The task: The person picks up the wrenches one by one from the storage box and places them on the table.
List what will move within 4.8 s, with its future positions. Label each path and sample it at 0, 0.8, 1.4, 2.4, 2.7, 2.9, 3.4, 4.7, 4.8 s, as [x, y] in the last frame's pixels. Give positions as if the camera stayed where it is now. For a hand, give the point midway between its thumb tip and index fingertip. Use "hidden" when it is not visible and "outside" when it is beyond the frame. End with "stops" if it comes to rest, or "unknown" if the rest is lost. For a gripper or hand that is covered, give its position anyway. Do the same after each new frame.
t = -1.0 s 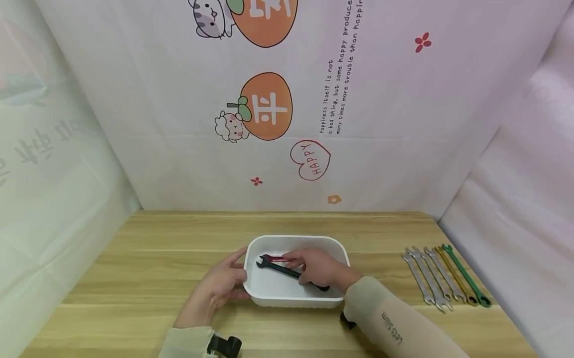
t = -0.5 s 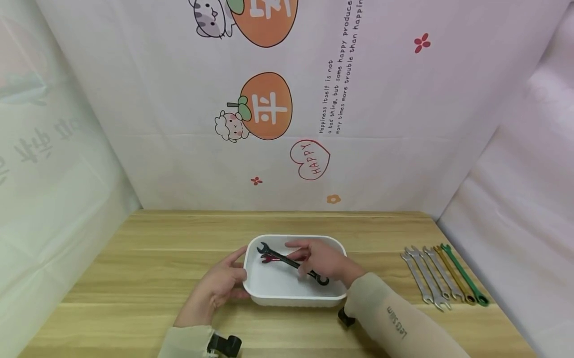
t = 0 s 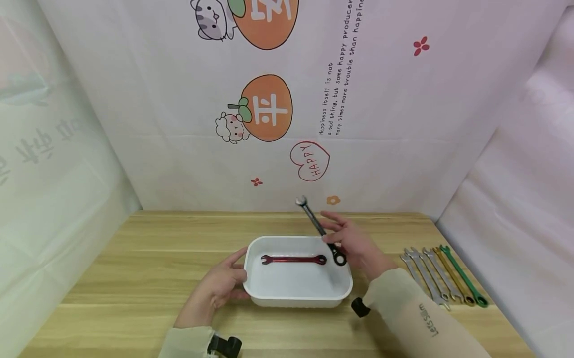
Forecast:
black combination wrench: [321, 231] [389, 248] [403, 276] [408, 282] stops
right hand: [328, 226] [396, 240] [409, 265] [410, 266] [407, 260] [389, 236] [313, 236] [300, 251] [299, 253]

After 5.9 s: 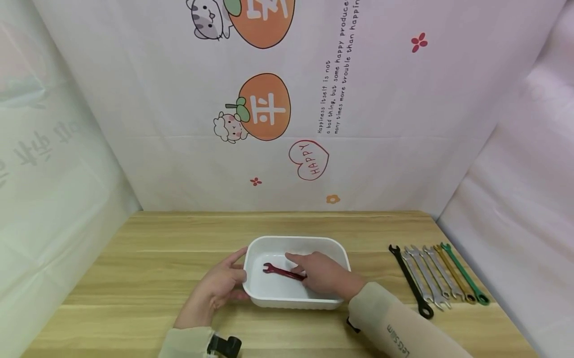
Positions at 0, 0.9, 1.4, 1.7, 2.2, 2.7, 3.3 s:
red combination wrench: [295, 276] [314, 244] [358, 238] [375, 249] [388, 274] [394, 278] [398, 279]
right hand: [301, 267] [320, 236] [366, 227] [384, 239] [396, 262] [404, 264] [402, 265]

